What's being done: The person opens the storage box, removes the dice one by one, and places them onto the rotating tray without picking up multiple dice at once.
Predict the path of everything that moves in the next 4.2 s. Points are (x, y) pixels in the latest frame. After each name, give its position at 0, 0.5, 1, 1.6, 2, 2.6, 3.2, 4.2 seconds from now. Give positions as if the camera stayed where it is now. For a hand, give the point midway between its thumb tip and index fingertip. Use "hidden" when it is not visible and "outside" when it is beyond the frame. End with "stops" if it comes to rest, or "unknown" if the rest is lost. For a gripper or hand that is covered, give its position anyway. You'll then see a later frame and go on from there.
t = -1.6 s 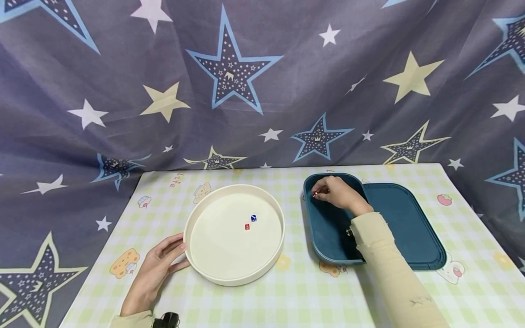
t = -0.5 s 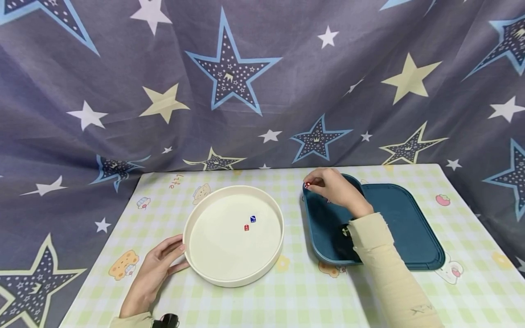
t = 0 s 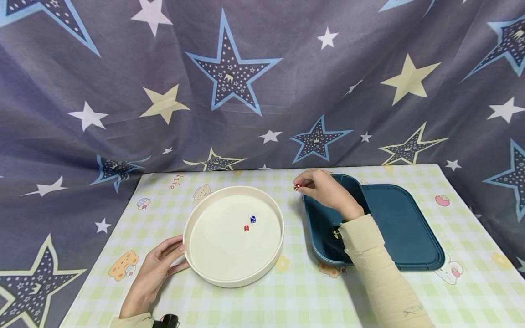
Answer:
red die: (297, 187) (284, 191) (272, 197) (261, 209) (259, 218) (257, 226) stops
right hand: (288, 188) (275, 192) (264, 198) (253, 208) (250, 219) (251, 221) (257, 208) (284, 192)

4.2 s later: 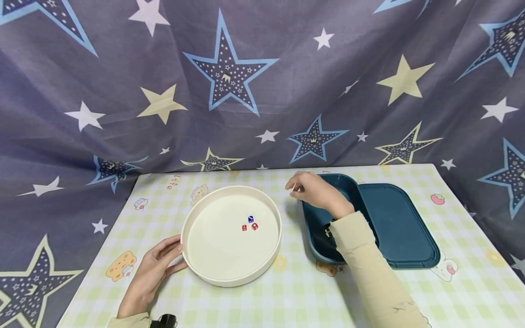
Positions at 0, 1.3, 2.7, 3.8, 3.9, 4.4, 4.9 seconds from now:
red die: hidden hidden (320, 201) (316, 198) (314, 196) (304, 191) (291, 194)
right hand: (281, 192) (308, 194) (313, 201) (307, 197) (306, 196) (297, 192) (283, 196)

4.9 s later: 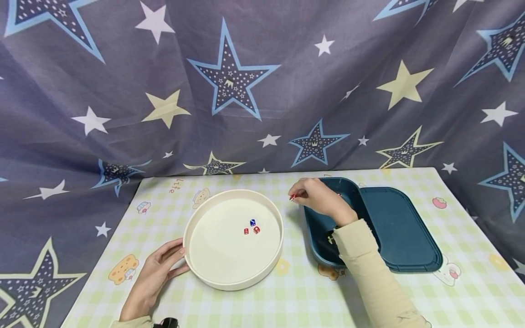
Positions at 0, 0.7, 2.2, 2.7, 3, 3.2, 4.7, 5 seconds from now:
red die: (293, 197) (269, 206) (257, 235) stops
right hand: (285, 199) (261, 206) (253, 223) (263, 211) (273, 205) (278, 201) (313, 202) (315, 202)

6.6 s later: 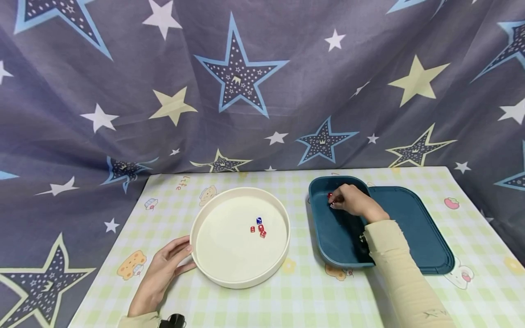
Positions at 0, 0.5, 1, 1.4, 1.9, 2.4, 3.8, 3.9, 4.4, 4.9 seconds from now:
red die: (332, 204) (327, 199) (319, 194) (312, 193) (301, 197) (290, 200) (273, 208) (271, 209) (268, 214) (268, 223)
right hand: (323, 204) (318, 198) (312, 195) (303, 194) (292, 199) (280, 203) (263, 210) (262, 211) (258, 217) (259, 217)

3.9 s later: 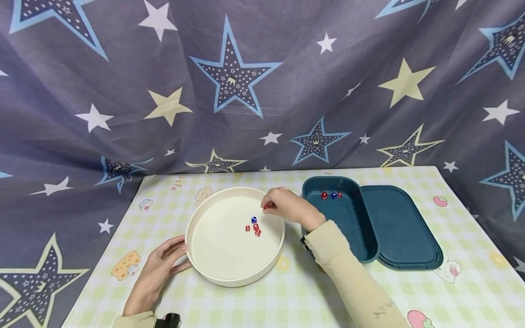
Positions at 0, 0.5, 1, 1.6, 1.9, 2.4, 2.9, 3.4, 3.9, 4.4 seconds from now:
red die: (266, 208) (263, 213) (263, 222) stops
right hand: (257, 210) (253, 216) (254, 216) (257, 212) (259, 210) (268, 200) (286, 195) (298, 194) (306, 193) (313, 192)

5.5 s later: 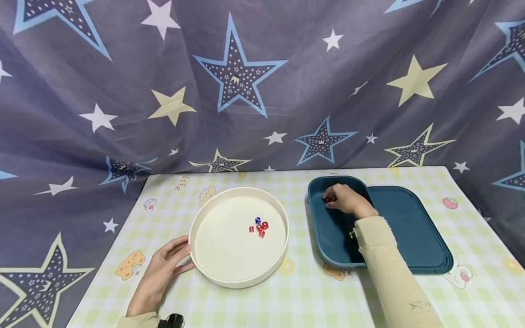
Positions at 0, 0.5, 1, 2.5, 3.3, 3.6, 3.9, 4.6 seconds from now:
red die: (326, 200) (323, 200) (319, 190) (281, 192) (263, 207) (260, 210) (255, 214) (255, 214)
right hand: (317, 201) (315, 201) (310, 191) (271, 194) (253, 209) (250, 212) (251, 211) (259, 204)

